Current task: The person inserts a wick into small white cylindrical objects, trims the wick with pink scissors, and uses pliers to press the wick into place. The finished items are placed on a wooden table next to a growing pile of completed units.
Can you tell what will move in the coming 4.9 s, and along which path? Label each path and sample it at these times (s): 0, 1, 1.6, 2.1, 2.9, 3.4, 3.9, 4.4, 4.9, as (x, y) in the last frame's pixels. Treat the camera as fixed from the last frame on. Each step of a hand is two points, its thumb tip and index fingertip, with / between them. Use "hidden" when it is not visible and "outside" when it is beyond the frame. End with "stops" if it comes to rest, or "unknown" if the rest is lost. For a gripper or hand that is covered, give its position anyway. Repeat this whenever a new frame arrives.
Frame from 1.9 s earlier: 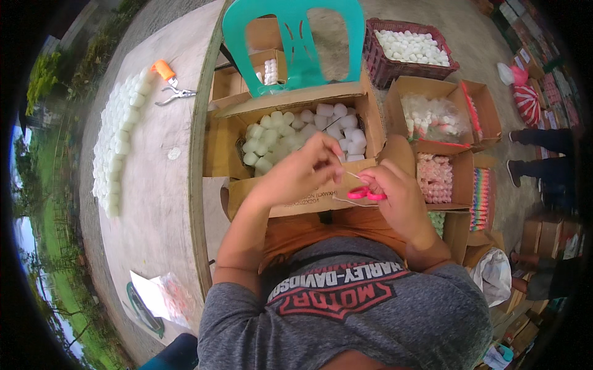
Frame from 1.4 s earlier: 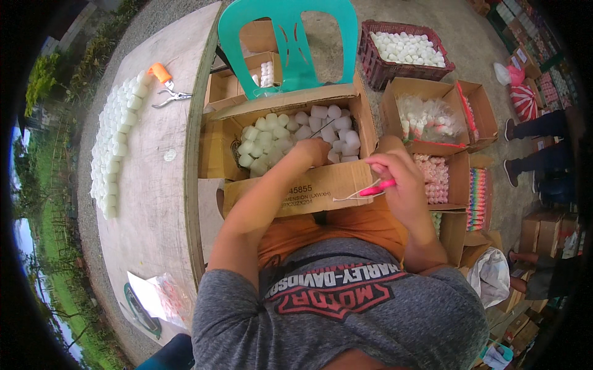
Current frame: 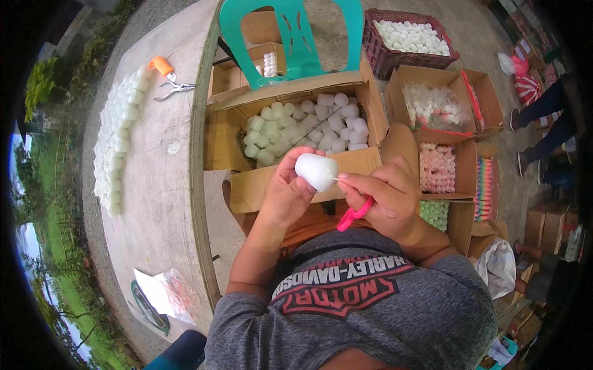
pink-handled scissors: (357, 213) (357, 191) (341, 197) (338, 209) (342, 213) (353, 207) (342, 205) (342, 212) (352, 216)
white wick string: (336, 179) (334, 163) (321, 168) (323, 174) (326, 183) (330, 179) (324, 176) (321, 183) (316, 185)
small white candle: (316, 171) (302, 161) (309, 194) (309, 192) (312, 199) (306, 195) (299, 191) (296, 194) (288, 194)
left hand: (297, 180)/(306, 146) (298, 174)/(286, 142) (306, 173)/(316, 179) (309, 176)/(315, 177) (316, 177)/(320, 183) (322, 181)/(320, 178) (318, 184)/(319, 180) (317, 186)/(317, 183) (307, 185)/(301, 183)
right hand: (346, 189)/(347, 177) (350, 172)/(352, 160) (327, 181)/(327, 166) (339, 185)/(335, 178) (332, 196)/(335, 185) (332, 183)/(339, 176) (333, 181)/(336, 173) (328, 192)/(330, 181) (332, 194)/(332, 181)

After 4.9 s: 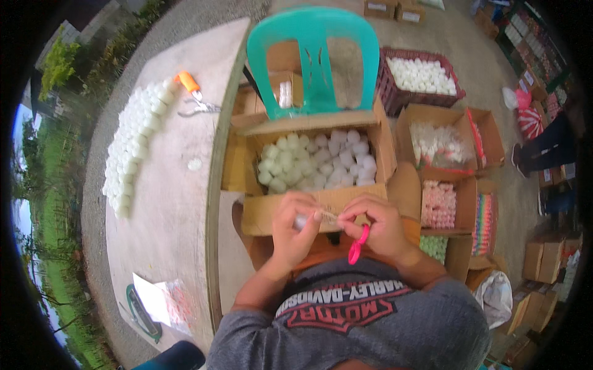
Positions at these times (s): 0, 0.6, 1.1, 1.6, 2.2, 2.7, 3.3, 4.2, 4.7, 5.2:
pink-handled scissors: (359, 243) (342, 260) (373, 239) (385, 239) (428, 195) (342, 254) (350, 254) (360, 222) (357, 237) (373, 239)
white wick string: (328, 215) (312, 227) (345, 217) (355, 226) (318, 177) (311, 170) (335, 188) (286, 181) (337, 220) (358, 218)
small white candle: (301, 221) (284, 187) (322, 224) (328, 246) (289, 214) (293, 213) (308, 230) (273, 204) (321, 222) hidden
left hand: (319, 214)/(314, 212) (299, 193)/(267, 166) (323, 218)/(325, 208) (329, 234)/(337, 232) (276, 193)/(289, 186) (293, 215)/(310, 186) (315, 241)/(334, 211) (278, 196)/(290, 183) (330, 224)/(346, 218) (335, 161)/(329, 143)
right hand: (342, 224)/(343, 212) (327, 249)/(321, 246) (368, 223)/(363, 217) (391, 226)/(385, 219) (445, 173)/(406, 176) (351, 271)/(322, 234) (347, 278)/(329, 246) (350, 248)/(350, 222) (349, 229)/(347, 210) (363, 227)/(360, 216)

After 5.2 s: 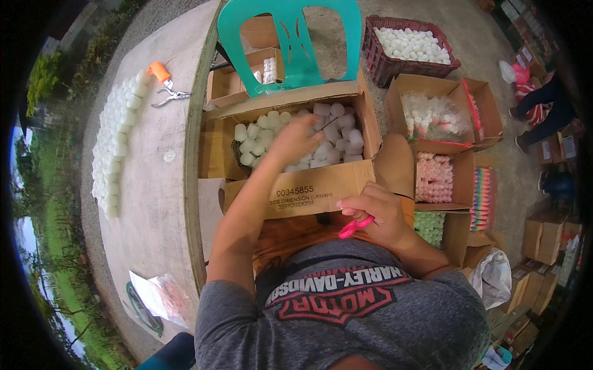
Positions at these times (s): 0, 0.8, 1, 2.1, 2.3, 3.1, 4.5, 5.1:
pink-handled scissors: (357, 226) (347, 206) (345, 212) (356, 224) (346, 228) (332, 232) (337, 232) (336, 235)
white wick string: (339, 203) (349, 227) (326, 186) (328, 197) (329, 200) (312, 203) hidden (317, 206)
small white candle: hidden (296, 166) (294, 177) (294, 197) (304, 201) (287, 194) (302, 219) (294, 215)
left hand: (319, 138)/(312, 119) (270, 160)/(296, 149) (264, 175)/(292, 157) (291, 213)/(282, 177) (305, 220)/(293, 182) (269, 202)/(273, 166) (319, 214)/(319, 213) (312, 209)/(311, 211)
right hand: (346, 211)/(341, 201) (346, 187)/(340, 172) (334, 193)/(333, 177) (344, 203)/(348, 192) (339, 205)/(341, 198) (322, 216)/(326, 208) (328, 213)/(327, 206) (318, 219)/(319, 206)

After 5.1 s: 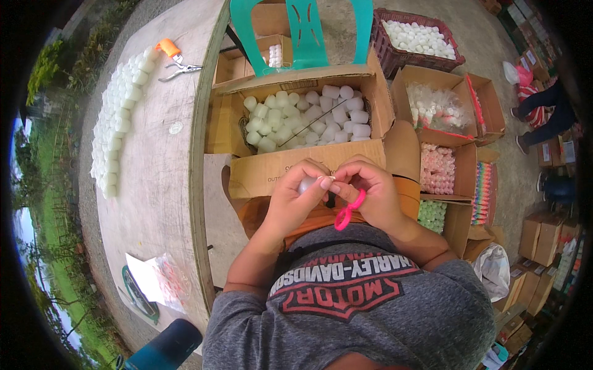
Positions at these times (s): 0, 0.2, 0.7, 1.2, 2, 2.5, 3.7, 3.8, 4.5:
pink-handled scissors: (350, 208) (345, 211) (357, 209) (352, 207) (357, 216) (325, 219) (341, 182) (336, 188) (331, 223)
white wick string: (332, 178) (333, 177) (337, 176) (333, 176) (327, 186) (279, 134) (288, 119) (288, 119) (321, 165)
small white candle: (308, 186) (307, 184) (306, 189) (301, 188) (296, 201) (289, 158) (276, 170) (276, 170) (288, 201)
left hand: (327, 180)/(324, 182) (327, 179)/(326, 180) (330, 179)/(326, 175) (324, 182)/(326, 179) (309, 187)/(309, 182) (301, 164)/(261, 126) (265, 158)/(281, 148) (265, 158)/(283, 147) (294, 211)/(317, 185)
right hand: (332, 191)/(334, 177) (337, 189)/(339, 179) (340, 183)/(346, 171) (343, 179)/(345, 169) (338, 195)/(341, 187) (313, 208)/(304, 205) (344, 193)/(328, 148) (336, 203)/(323, 150) (333, 257)/(320, 215)

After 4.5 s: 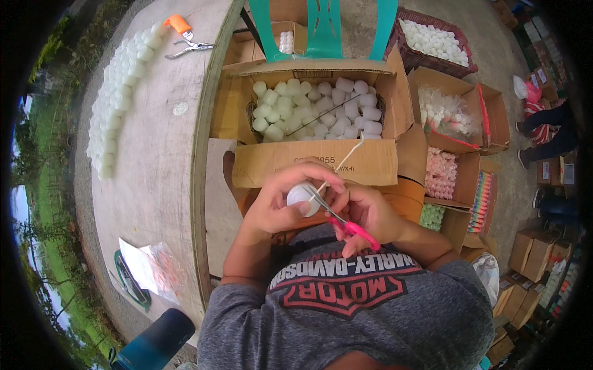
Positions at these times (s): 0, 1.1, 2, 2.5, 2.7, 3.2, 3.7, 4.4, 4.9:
pink-handled scissors: (345, 225) (346, 208) (366, 203) (374, 199) (375, 187) (388, 124) (368, 126) hidden hidden
white wick string: (341, 164) hidden (350, 182) (360, 174) (362, 161) outside hidden hidden hidden
small white candle: (303, 199) (306, 185) hidden hidden hidden hidden hidden hidden hidden
small white candle: hidden hidden hidden (356, 92) (337, 102) (318, 121) hidden hidden hidden
left hand: (309, 210)/(334, 184) (317, 192)/(333, 186) (333, 103)/(336, 94) (354, 100)/(353, 84) (337, 109)/(334, 91) (322, 127)/(317, 111) (342, 137)/(337, 126) (271, 93)/(262, 84) (270, 94)/(265, 83)
right hand: (344, 260)/(333, 214) (338, 197)/(335, 167) (359, 186)/(360, 178) (370, 179)/(373, 172) (371, 167)/(372, 160) (386, 106)/(387, 77) (371, 127)/(370, 111) (260, 94)/(246, 77) (213, 66)/(216, 59)

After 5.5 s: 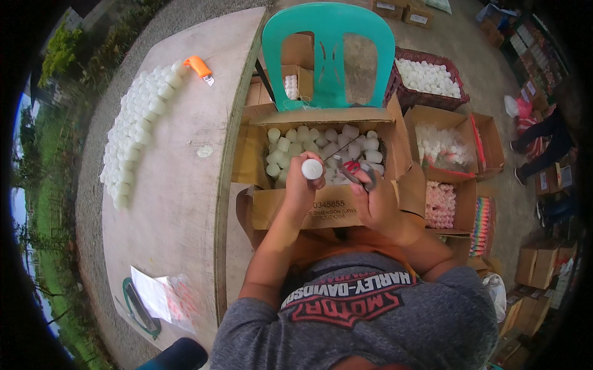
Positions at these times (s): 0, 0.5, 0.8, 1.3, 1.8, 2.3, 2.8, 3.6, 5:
metal pliers: (357, 176) (357, 193) (383, 209) (380, 214) (344, 197) (346, 164) (349, 165) (381, 171) (363, 199)
small white candle: (312, 169) (325, 183) (325, 186) (327, 191) (329, 196) (295, 164) hidden hidden hidden
small white candle: hidden hidden hidden hidden hidden hidden hidden (329, 172) (336, 193)
left hand: (304, 154)/(316, 160) (313, 166)/(328, 174) (315, 167)/(330, 178) (316, 172)/(331, 183) (316, 172)/(330, 182) (285, 152)/(291, 152) (307, 161)/(309, 153) (331, 182)/(318, 159) (344, 199)/(333, 178)
right hand: (347, 186)/(353, 176) (348, 207)/(355, 195) (352, 211)/(359, 199) (350, 215)/(357, 205) (347, 214)/(353, 204) (356, 176)/(357, 168) (361, 174)/(362, 166) (350, 182)/(368, 177) (369, 220)/(371, 210)

